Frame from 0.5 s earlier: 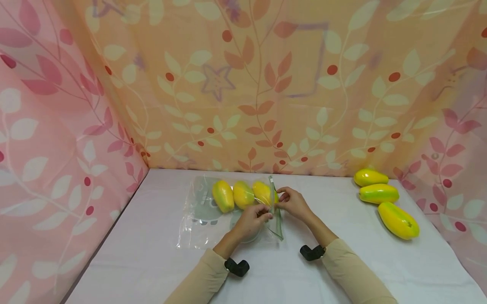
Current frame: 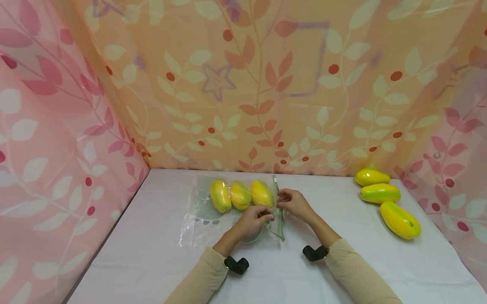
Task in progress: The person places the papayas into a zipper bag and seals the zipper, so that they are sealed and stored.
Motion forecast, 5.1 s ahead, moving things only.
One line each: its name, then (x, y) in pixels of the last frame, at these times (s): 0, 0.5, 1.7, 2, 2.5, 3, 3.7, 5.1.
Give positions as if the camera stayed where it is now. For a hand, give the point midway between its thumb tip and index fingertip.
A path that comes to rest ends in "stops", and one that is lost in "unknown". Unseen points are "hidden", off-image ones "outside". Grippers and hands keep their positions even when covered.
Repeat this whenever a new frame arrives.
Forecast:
yellow papaya: (400, 220) (400, 220) (400, 220) (400, 220) (400, 220) (397, 221) (398, 220) (358, 208)
right hand: (276, 200) (299, 196) (356, 197) (375, 198) (398, 208) (402, 217) (403, 221) (363, 207)

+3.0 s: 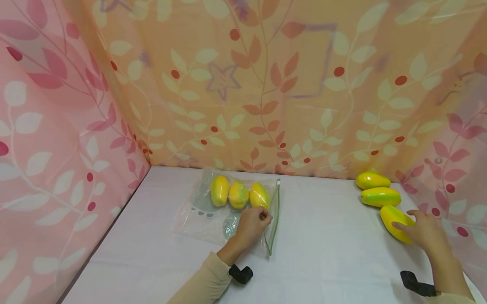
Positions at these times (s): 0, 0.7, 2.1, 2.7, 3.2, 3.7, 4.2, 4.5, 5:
yellow papaya: (399, 224) (399, 223) (360, 210) (336, 206) (327, 204) (314, 203) (299, 204) (291, 207) (285, 206)
right hand: (403, 220) (403, 224) (365, 209) (338, 205) (330, 201) (317, 200) (301, 202) (292, 204) (284, 204)

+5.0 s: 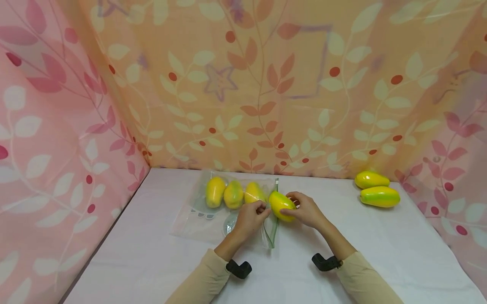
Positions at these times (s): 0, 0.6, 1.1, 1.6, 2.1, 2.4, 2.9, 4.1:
yellow papaya: (215, 192) (208, 194) (205, 194) (200, 194) (199, 194) stops
yellow papaya: (234, 194) (228, 196) (224, 196) (220, 196) (218, 196) stops
yellow papaya: (255, 196) (249, 196) (246, 195) (241, 195) (239, 196) stops
yellow papaya: (283, 206) (274, 202) (269, 200) (263, 195) (260, 195) stops
right hand: (283, 204) (276, 200) (274, 202) (272, 201) (271, 203) (270, 203) (285, 197) (347, 182)

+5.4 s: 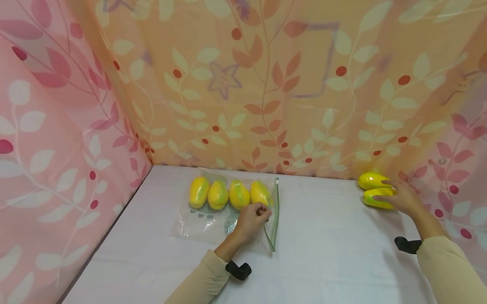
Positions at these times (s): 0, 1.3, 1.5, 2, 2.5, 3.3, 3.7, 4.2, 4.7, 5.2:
yellow papaya with green stripe: (382, 198) (384, 201) (383, 201) (383, 201) (378, 204) (367, 205) (354, 209) (343, 210) (319, 213) (293, 222)
right hand: (380, 189) (391, 201) unknown

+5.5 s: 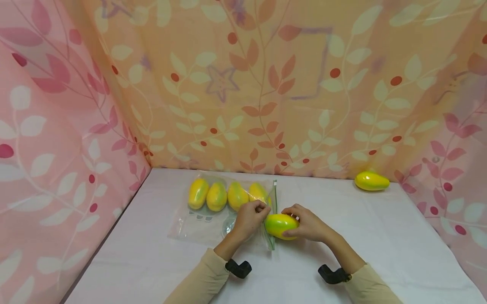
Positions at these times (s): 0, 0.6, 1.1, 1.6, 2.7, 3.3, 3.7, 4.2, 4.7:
yellow papaya with green stripe: (282, 226) (270, 226) (268, 225) (262, 224) (258, 227) stops
right hand: (281, 227) (273, 224) (278, 223) (272, 222) (294, 210) (325, 192) (336, 186) (345, 183) (360, 179)

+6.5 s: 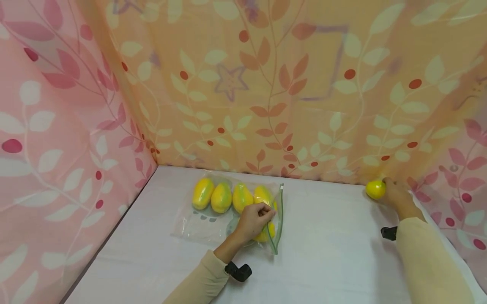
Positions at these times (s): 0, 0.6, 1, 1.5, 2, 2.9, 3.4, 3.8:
yellow papaya: hidden (380, 191) (382, 193) (382, 193) (379, 197) (367, 205) (357, 205) (347, 207)

